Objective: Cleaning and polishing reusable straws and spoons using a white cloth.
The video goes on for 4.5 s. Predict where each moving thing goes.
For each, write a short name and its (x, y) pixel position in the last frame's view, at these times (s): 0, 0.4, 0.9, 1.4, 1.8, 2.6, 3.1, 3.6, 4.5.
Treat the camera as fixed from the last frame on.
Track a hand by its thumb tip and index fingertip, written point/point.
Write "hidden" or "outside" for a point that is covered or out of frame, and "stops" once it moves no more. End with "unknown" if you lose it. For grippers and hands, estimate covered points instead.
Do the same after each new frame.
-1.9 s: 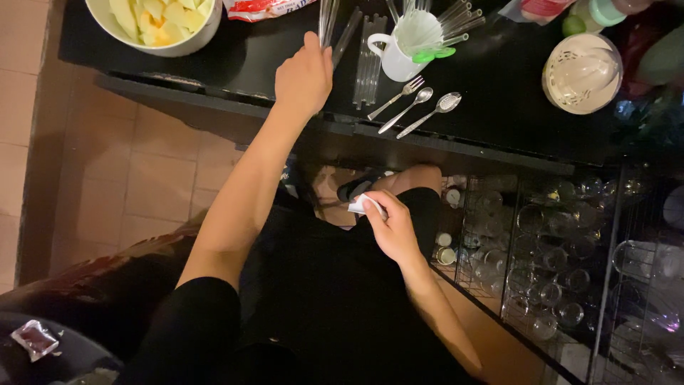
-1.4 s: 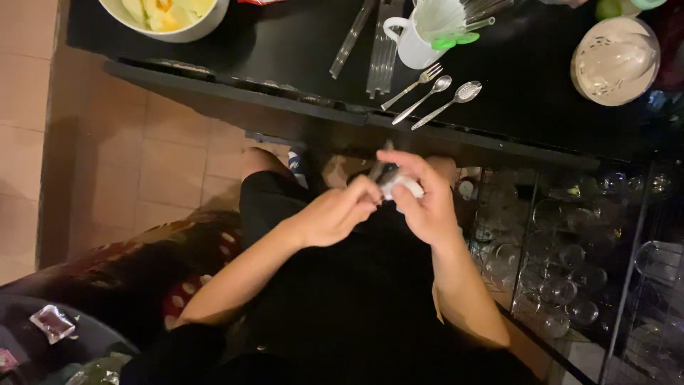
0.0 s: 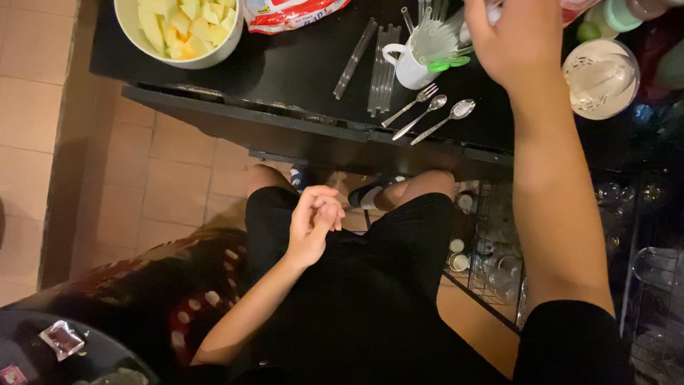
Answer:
white cloth: (479, 24) (477, 19) (458, 81) (441, 140) (393, 219) (388, 206) (373, 190) (423, 153) (476, 35)
bunch of clear straws: (355, 59) (355, 59) (355, 59) (358, 45) (365, 51) (356, 145) (360, 189) (386, 156) (462, 19)
left hand: (333, 208)/(334, 194) (337, 209)/(338, 197) (342, 211)/(343, 199) (360, 77)/(347, 64) (361, 82)/(344, 58) (360, 162)/(367, 165) (359, 204)/(360, 202) (366, 198)/(359, 157) (364, 205)/(361, 183)
right hand: outside (448, 25)/(463, 7) (444, 19)/(450, 6) (468, 125)/(459, 115) (405, 206)/(405, 191) (399, 189)/(394, 176) (369, 179)/(361, 172) (443, 124)/(431, 128) (471, 1)/(480, 5)

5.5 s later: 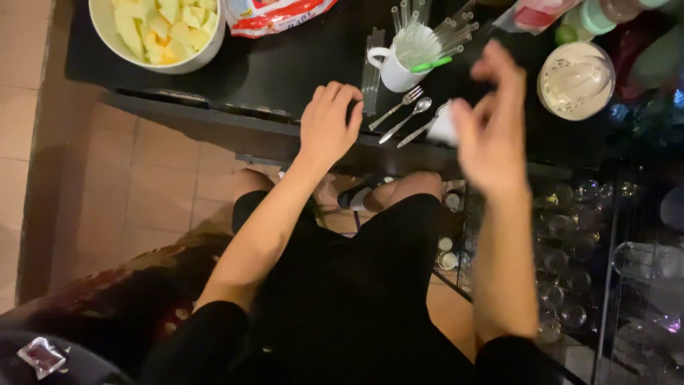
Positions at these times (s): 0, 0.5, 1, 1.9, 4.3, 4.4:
white cloth: (445, 125) (377, 210) (369, 215) (359, 210) hidden hidden
bunch of clear straws: (371, 73) (342, 64) (384, 204) (380, 194) (421, 23) (421, 23)
left hand: (359, 108)/(358, 100) (327, 94)/(318, 90) (357, 226)/(357, 214) (352, 214)/(354, 228) (359, 151)/(360, 147) (358, 118)/(356, 113)
right hand: (453, 112)/(487, 54) (380, 202)/(395, 169) (370, 199)/(370, 182) (365, 186)/(364, 199) unknown

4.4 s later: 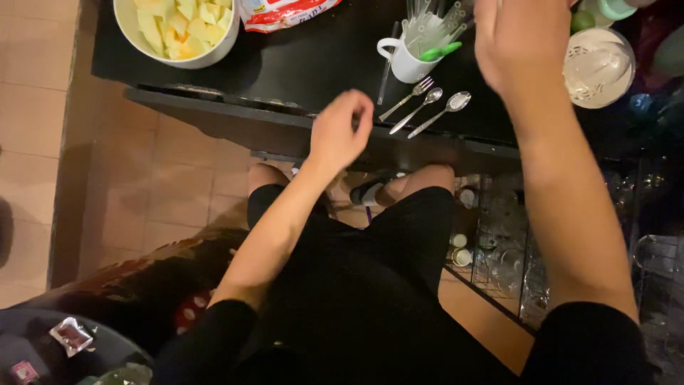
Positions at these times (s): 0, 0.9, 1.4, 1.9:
white cloth: hidden (407, 165) (463, 37) (463, 101)
single clear straw: (387, 64) (388, 162) (455, 14) hidden
left hand: (371, 115)/(369, 110) (359, 184)/(358, 173) (380, 212)/(381, 190) (388, 151)/(387, 137)

